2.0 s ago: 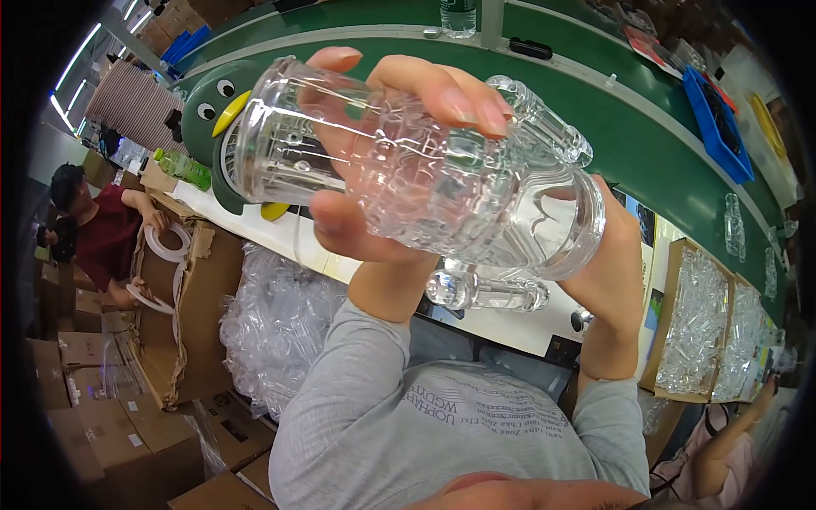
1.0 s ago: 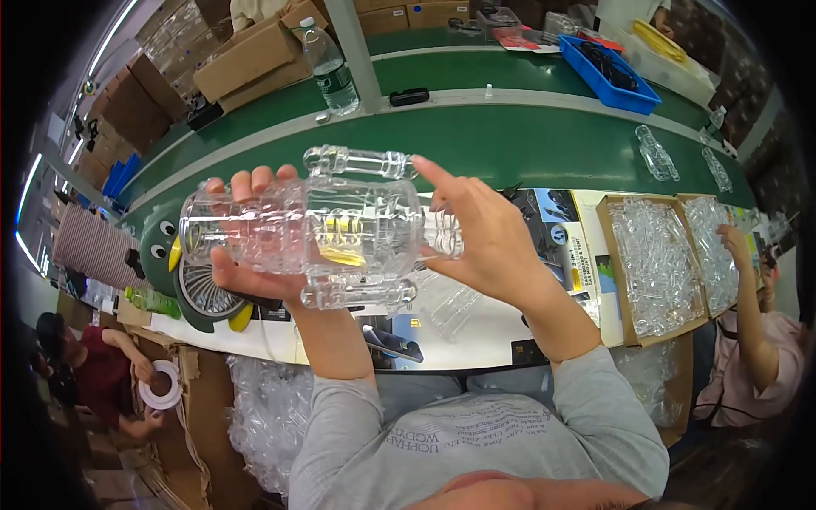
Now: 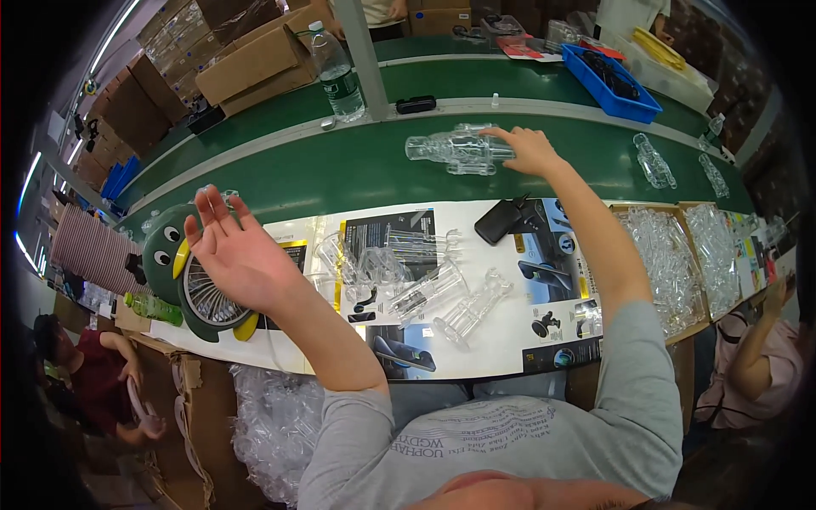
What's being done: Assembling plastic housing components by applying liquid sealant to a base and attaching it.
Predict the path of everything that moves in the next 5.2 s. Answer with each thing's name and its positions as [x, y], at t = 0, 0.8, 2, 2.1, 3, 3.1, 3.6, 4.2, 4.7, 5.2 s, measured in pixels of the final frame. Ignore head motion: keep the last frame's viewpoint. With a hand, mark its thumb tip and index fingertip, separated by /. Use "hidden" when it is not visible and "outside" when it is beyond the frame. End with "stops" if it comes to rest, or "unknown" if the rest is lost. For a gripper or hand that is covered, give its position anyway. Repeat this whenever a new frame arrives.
clear plastic housing with attached base: [462, 149] [481, 144] stops
clear plastic flanged base: [427, 293] [424, 296] [333, 163] [330, 162] [419, 174] [429, 178] [433, 187] [431, 188] [440, 193] [445, 197]
black sealant squeeze bottle: [498, 221] [498, 221] [491, 166] [499, 157] [585, 144] [589, 158] [596, 193] [595, 188] stops
left hand: [204, 232]/[190, 217] [293, 203]/[292, 180] [356, 185]/[325, 163] [356, 181]/[323, 157] [431, 193]/[403, 144] [440, 199]/[413, 148] [445, 200]/[417, 162] [442, 208]/[412, 155] [446, 206]/[418, 157] [441, 208]/[421, 158]
right hand: [510, 162]/[484, 129] [452, 299]/[431, 273] [489, 193]/[494, 156] [494, 180]/[500, 145] [597, 153]/[584, 126] [600, 173]/[595, 135] [600, 220]/[597, 163] [597, 216]/[597, 159] unknown

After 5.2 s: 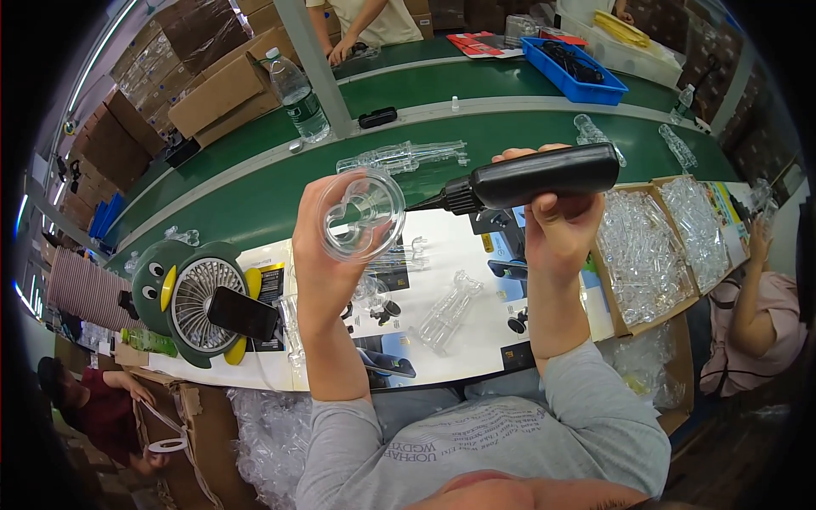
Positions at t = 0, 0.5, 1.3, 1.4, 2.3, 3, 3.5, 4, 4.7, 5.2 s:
clear plastic flanged base: [362, 217] [361, 213] [339, 192] [335, 191] [355, 209] [377, 224] [381, 228] [384, 231] [384, 228] [387, 234]
black sealant squeeze bottle: [538, 177] [538, 174] [516, 125] [518, 134] [541, 179] [551, 188] stops
left hand: [387, 223]/[361, 178] [381, 225]/[351, 183] [367, 209]/[340, 175] [365, 206]/[336, 174] [377, 221]/[349, 180] [398, 236]/[374, 186] [398, 238]/[376, 189] [394, 244]/[363, 198] [373, 239]/[356, 192] [372, 237]/[364, 192]
right hand: [534, 200]/[541, 151] [535, 198]/[542, 149] [536, 121]/[526, 114] [535, 120]/[521, 115] [570, 160]/[538, 131] [574, 167]/[560, 134] [576, 162]/[560, 132] [575, 161]/[557, 130] stops

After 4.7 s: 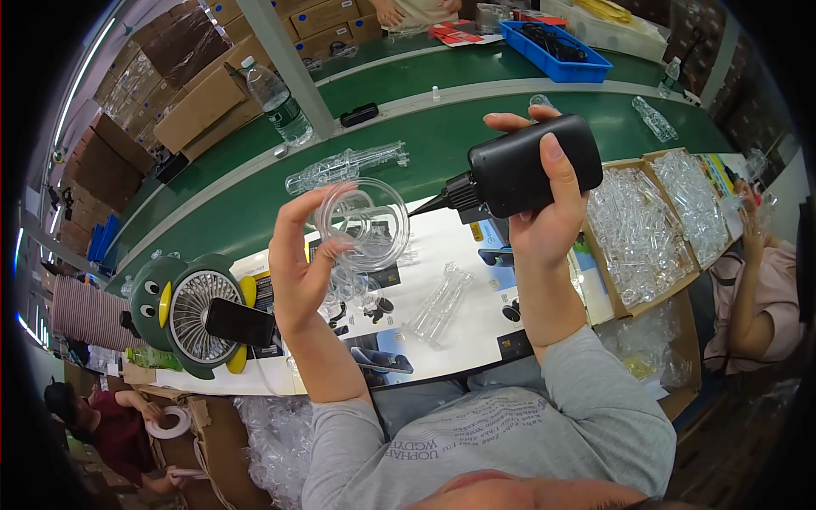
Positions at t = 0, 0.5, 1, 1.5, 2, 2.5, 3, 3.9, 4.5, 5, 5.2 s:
clear plastic flanged base: [361, 227] [364, 233] [369, 244] [374, 266] [377, 284] [386, 295] [394, 305] [406, 312] [408, 311] [408, 294] [388, 260]
black sealant squeeze bottle: [529, 167] [527, 167] [528, 169] [529, 172] [530, 181] [526, 183] [523, 189] [517, 205] [514, 213] [517, 191] [526, 155]
left hand: [351, 239]/[330, 194] [348, 238]/[337, 193] [347, 247]/[345, 202] [351, 266]/[363, 224] [354, 283]/[378, 246] [358, 286]/[386, 257] [372, 302]/[390, 265] [385, 303]/[405, 276] [388, 302]/[404, 279] [387, 290]/[399, 263] [366, 270]/[376, 227]

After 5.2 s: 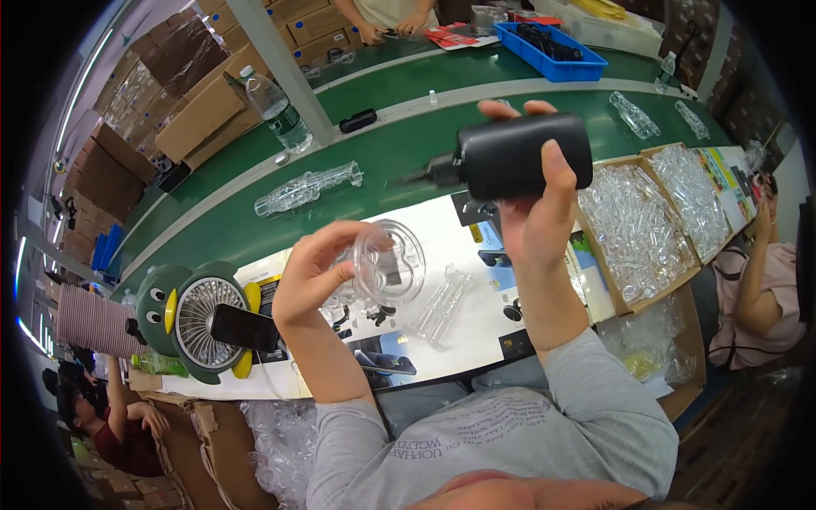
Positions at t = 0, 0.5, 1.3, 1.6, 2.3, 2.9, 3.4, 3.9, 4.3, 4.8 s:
clear plastic flanged base: [386, 264] [349, 280] [414, 233] [496, 152] [468, 107] [335, 309] [346, 262] [352, 278] stops
black sealant squeeze bottle: [516, 158] [446, 205] stops
clear plastic housing with side arms: [521, 109] [521, 109] [521, 109] [514, 130] [410, 100] [267, 219] [243, 272] [258, 271] [263, 267] [248, 275]
left hand: [366, 274]/[374, 232] [362, 287]/[350, 234] [399, 263]/[384, 200] [368, 222]/[354, 172] [337, 197]/[329, 166] [210, 227]/[229, 195] [162, 298]/[169, 235] [170, 298]/[178, 226] stops
right hand: [538, 138]/[520, 102] [460, 214]/[434, 207] [408, 255]/[397, 201] [498, 138]/[488, 139] [465, 113]/[445, 107] [398, 295]/[359, 263] [385, 280]/[375, 249] [388, 295]/[379, 265] [389, 298]/[379, 262] [397, 306]/[373, 254]

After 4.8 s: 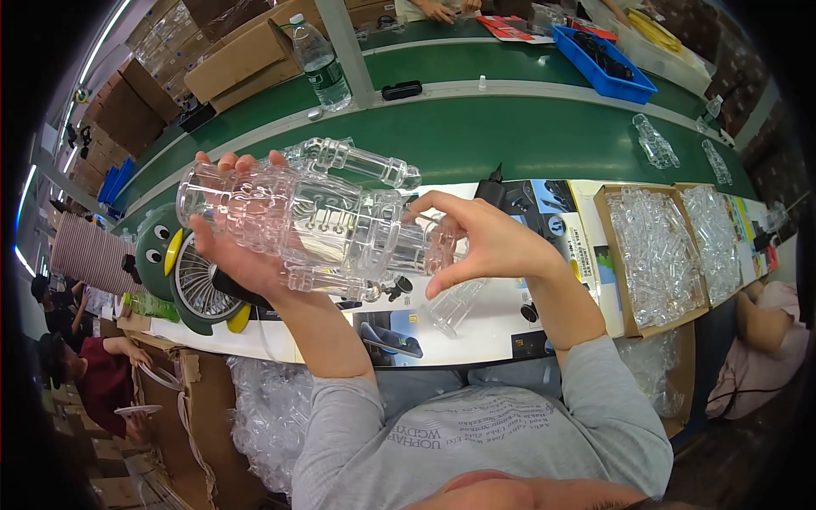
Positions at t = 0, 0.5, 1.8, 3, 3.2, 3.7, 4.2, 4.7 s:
clear plastic flanged base: [414, 240] [400, 268] [500, 121] [525, 135] stops
black sealant squeeze bottle: [490, 191] [490, 191] [490, 191] [490, 191] [490, 191] [486, 206] [476, 173] [584, 141]
clear plastic housing with side arms: [297, 218] [280, 285] [447, 119] [468, 129] stops
clear plastic flanged base: [453, 305] [453, 305] [453, 305] [440, 245] [426, 275] [315, 211] [328, 177] [378, 176]
left hand: [182, 230]/[202, 156] [174, 386]/[148, 259] [164, 272]/[144, 255] [396, 271]/[379, 177] [442, 313]/[454, 220] [369, 238]/[262, 152] [374, 204]/[299, 125] [418, 207]/[365, 128]
right hand: [429, 285]/[411, 225] [421, 283]/[393, 243] [499, 143]/[503, 115] [459, 301]/[442, 252] [446, 311]/[425, 250] [499, 204]/[473, 192] [486, 198]/[471, 162] [609, 142]/[590, 105]

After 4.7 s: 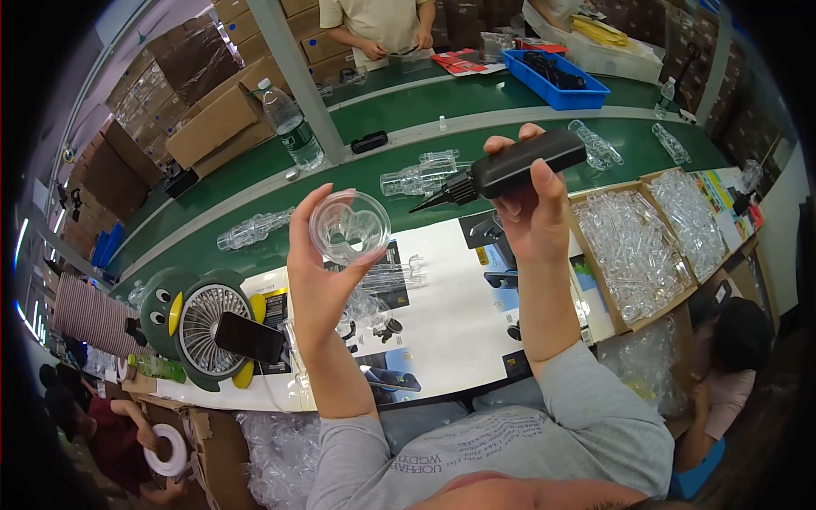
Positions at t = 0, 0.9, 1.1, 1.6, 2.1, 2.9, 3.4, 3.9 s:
black sealant squeeze bottle: [523, 164] [528, 198] [518, 203] [524, 206] [512, 210] [537, 214] stops
clear plastic flanged base: [349, 229] [356, 225] [355, 229] [350, 228] [350, 234] [379, 244] [384, 250] [385, 251]
left hand: [388, 252]/[333, 189] [401, 245]/[337, 187] [401, 244]/[336, 188] [388, 234]/[327, 190] [390, 234]/[321, 197] [411, 241]/[348, 212] [415, 241]/[358, 206] [415, 241]/[359, 207]
right hand: [540, 161]/[523, 130] [553, 224]/[527, 152] [538, 232]/[517, 156] [533, 211]/[511, 153] [515, 209]/[521, 163] [541, 208]/[551, 160] [547, 213]/[546, 160] [542, 205]/[545, 158]

